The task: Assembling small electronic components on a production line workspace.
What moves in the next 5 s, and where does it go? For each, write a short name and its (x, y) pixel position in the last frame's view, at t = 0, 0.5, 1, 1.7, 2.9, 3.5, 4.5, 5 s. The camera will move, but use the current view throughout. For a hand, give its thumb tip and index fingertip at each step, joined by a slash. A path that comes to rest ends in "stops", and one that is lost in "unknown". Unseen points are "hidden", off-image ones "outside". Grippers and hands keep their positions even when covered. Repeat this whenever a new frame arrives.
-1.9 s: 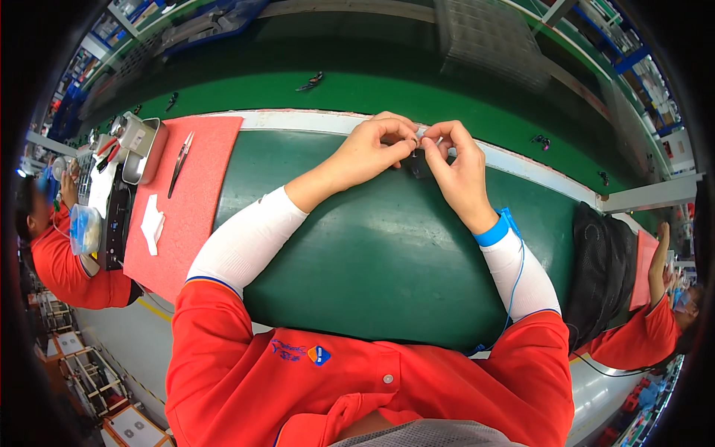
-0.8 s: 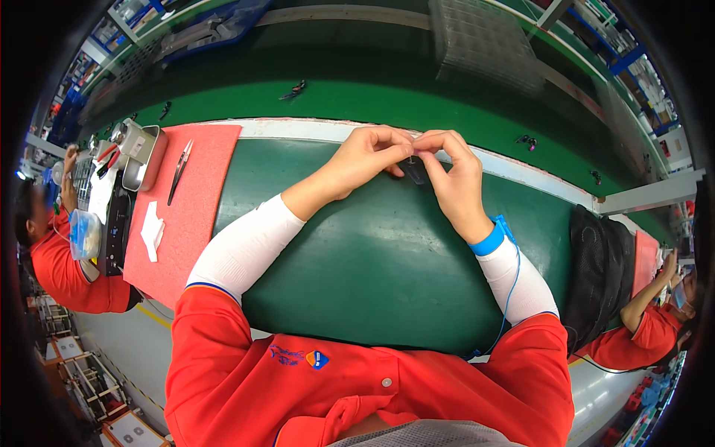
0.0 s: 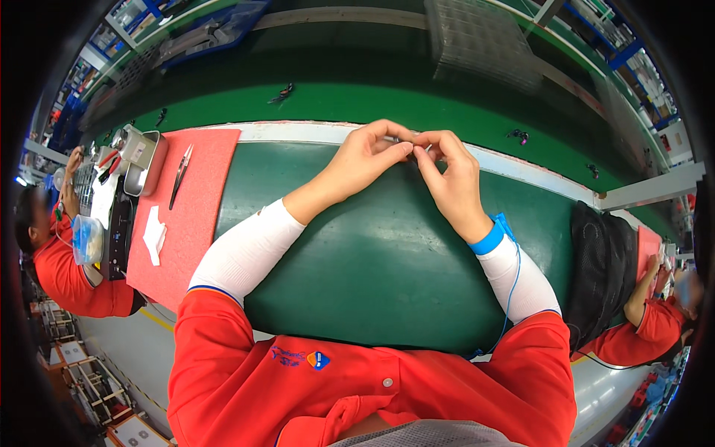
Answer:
small black wired electronic component: (412, 154) (414, 144) (411, 142) (415, 143) (415, 142) (412, 143) (388, 117) (340, 104)
small black wired electronic component: (520, 136) (520, 136) (520, 136) (520, 136) (520, 136) (520, 136) (520, 136) (450, 121)
left hand: (410, 149)/(414, 142) (410, 154)/(419, 142) (407, 152)/(414, 139) (407, 152)/(411, 142) (407, 152)/(410, 139) (402, 144)/(408, 132) (381, 129)/(379, 114) (356, 97)/(353, 77)
right hand: (420, 149)/(422, 140) (424, 146)/(429, 137) (419, 150)/(419, 147) (414, 154)/(419, 156) (418, 148)/(418, 150) (421, 146)/(423, 137) (436, 139)/(440, 138) (464, 121)/(471, 121)

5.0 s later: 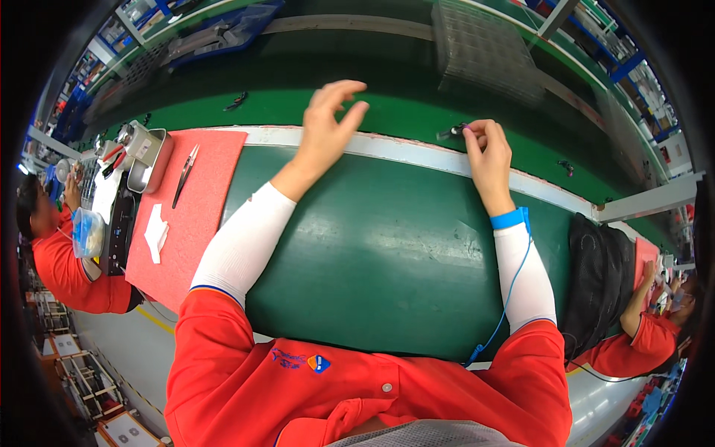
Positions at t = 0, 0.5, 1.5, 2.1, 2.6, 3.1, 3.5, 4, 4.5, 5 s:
small black wired electronic component: (327, 107) (273, 96) stops
small black wired electronic component: (455, 132) (416, 156) hidden hidden (403, 175) (408, 173) (417, 159) (416, 158) (420, 150) (417, 165)
left hand: (362, 105)/(360, 85) (409, 149)/(417, 149) (411, 164)/(410, 160) (414, 168)/(410, 162) (415, 165)/(415, 166) (411, 162)/(408, 158) (412, 156)/(420, 149) (412, 162)/(422, 152) (416, 156)/(423, 144) (422, 162)/(429, 153)
right hand: (467, 132)/(474, 132) (427, 152)/(432, 147) (421, 154)/(415, 172) (423, 160)/(423, 160) (426, 155)/(424, 150) (420, 159)/(421, 154) (429, 155)/(433, 148) (428, 156)/(433, 148) (429, 152)/(425, 149) (433, 155)/(436, 162)

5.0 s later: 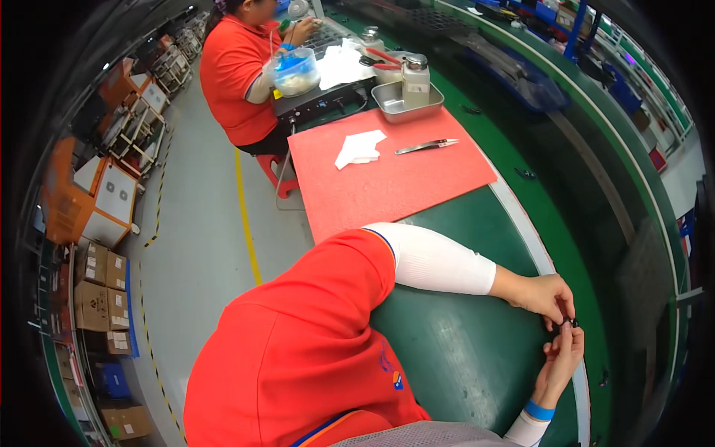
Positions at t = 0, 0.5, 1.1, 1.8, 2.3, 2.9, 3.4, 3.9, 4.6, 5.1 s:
small black wired electronic component: (567, 324) (570, 321) (574, 316) (567, 238) (562, 219) stops
small black wired electronic component: (604, 379) (604, 379) (604, 379) (604, 379) (604, 379) (604, 379) (604, 379) (604, 379) (604, 332) (598, 320)
left hand: (561, 321)/(568, 319) (568, 319)/(577, 307) (568, 326)/(576, 312) (565, 243)/(564, 236) (559, 341)/(548, 333) (552, 348)/(549, 342) (549, 351)/(552, 346) (548, 349)/(549, 346) (555, 333)/(554, 334) (569, 302)/(580, 294)
right hand: (569, 323)/(566, 328) (582, 322)/(587, 311) (579, 322)/(582, 312) (571, 325)/(572, 316) (581, 333)/(582, 324) (565, 328)/(568, 312) (561, 334)/(563, 320) (553, 330)/(559, 317) (596, 338)/(599, 349) (588, 324)/(592, 326)

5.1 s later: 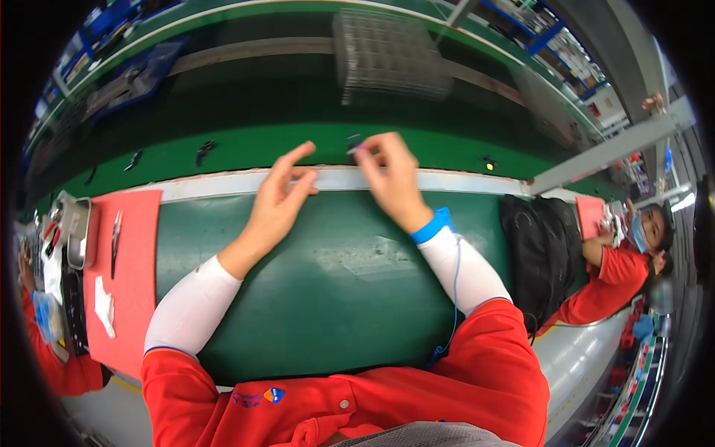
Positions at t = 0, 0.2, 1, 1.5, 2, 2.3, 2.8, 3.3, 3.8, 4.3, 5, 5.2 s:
small black wired electronic component: (355, 145) (322, 187) (347, 181) (343, 197) (330, 181) (339, 186) (346, 197) (337, 182) (328, 167) (341, 174) (340, 176) (341, 180)
left hand: (311, 172)/(314, 152) (310, 175)/(319, 162) (321, 185)/(329, 185) (334, 188)/(341, 187) (334, 187)/(330, 185) (344, 191)/(339, 191) (348, 186)/(348, 190) (346, 191)/(341, 187) (332, 177)/(339, 165) (332, 183)/(340, 174) stops
right hand: (362, 152)/(367, 148) (328, 179)/(333, 171) (334, 181)/(336, 175) (345, 178)/(345, 174) (352, 166)/(348, 185) (355, 171)/(354, 181) (355, 168)/(353, 164) (351, 176)/(347, 177) (345, 171)/(346, 164) (353, 173)/(352, 167) (344, 180)/(345, 181) (342, 181)/(345, 184)

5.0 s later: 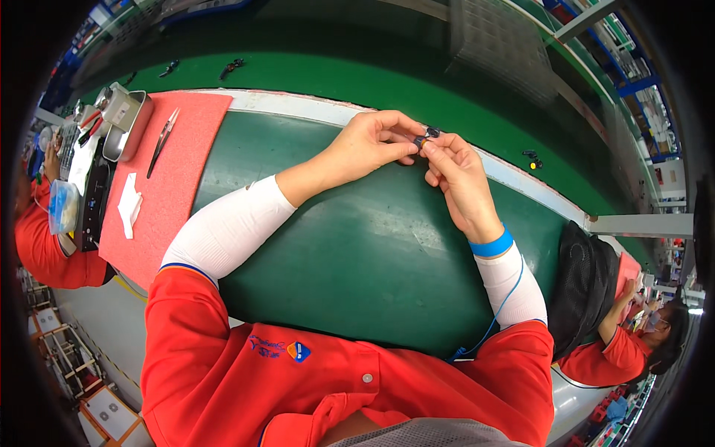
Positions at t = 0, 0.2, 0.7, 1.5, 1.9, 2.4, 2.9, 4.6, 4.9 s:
small black wired electronic component: (426, 139) (427, 143) (421, 140) (418, 133) (398, 105) (342, 83) (293, 69) stops
left hand: (415, 145)/(424, 133) (415, 145)/(424, 133) (412, 139)/(422, 127) (413, 138)/(413, 126) (401, 118)/(400, 107) (369, 72)/(354, 73) (432, 163)/(417, 166) (431, 161)/(406, 161) unknown
right hand: (428, 143)/(428, 145) (427, 144)/(427, 148) (426, 141)/(430, 126) (442, 128)/(436, 123) (446, 134)/(439, 157) (454, 132)/(446, 152) (443, 134)/(438, 145) unknown

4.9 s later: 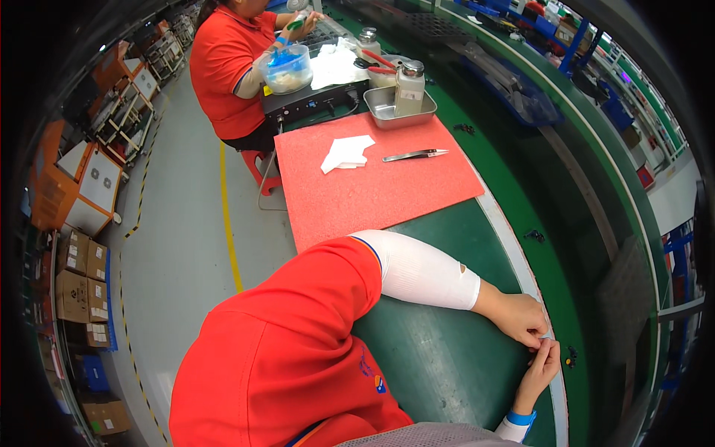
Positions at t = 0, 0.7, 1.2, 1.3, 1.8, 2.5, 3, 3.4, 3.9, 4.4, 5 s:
small black component with yellow dot: (571, 356) (571, 356) (570, 346) (572, 347) (569, 344) (569, 340) (568, 338) (567, 338) (570, 339) hidden hidden
right hand: (548, 339)/(536, 349) (540, 339)/(536, 340) (563, 349)/(565, 360) (564, 349)/(566, 358) (566, 349)/(571, 349) stops

